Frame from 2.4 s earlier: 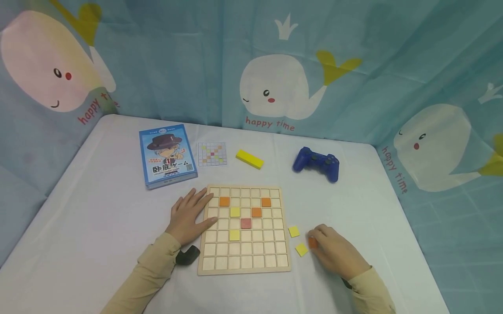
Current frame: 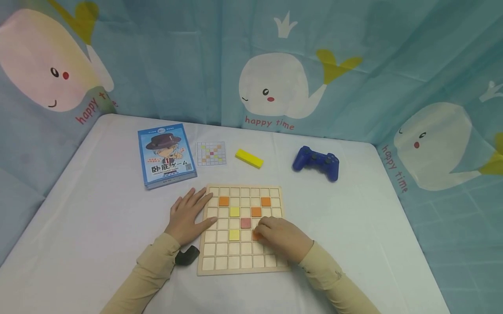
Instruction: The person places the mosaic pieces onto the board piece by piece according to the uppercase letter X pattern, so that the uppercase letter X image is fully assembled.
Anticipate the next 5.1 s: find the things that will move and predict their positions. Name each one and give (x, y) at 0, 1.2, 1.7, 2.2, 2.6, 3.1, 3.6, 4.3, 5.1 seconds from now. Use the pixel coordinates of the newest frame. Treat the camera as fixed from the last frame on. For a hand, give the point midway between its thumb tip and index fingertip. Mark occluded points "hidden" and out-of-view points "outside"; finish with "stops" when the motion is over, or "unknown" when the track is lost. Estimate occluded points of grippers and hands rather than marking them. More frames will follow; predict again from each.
yellow square tile: (294, 231) (294, 231) (293, 230) (294, 231) (288, 225) (259, 230) (233, 238) (221, 249) (221, 249)
right hand: (251, 239) (287, 231) (291, 234) (292, 233) (286, 230) (256, 236) (231, 240) (219, 251) (220, 250)

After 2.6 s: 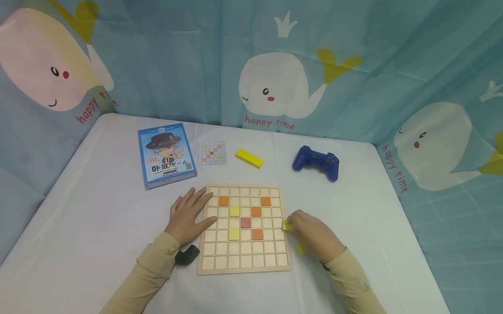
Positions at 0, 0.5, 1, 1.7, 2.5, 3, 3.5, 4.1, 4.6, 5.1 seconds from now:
yellow square tile: (288, 225) (259, 230) (233, 237) (221, 248) stops
yellow square tile: (300, 249) (300, 249) (300, 249) (300, 249) (300, 249) (300, 249) (300, 249) (301, 248) (287, 245) (275, 246)
right hand: (286, 230) (255, 235) (231, 240) (219, 250) (220, 250) (252, 241) (291, 248) (298, 251) (284, 249) (270, 251)

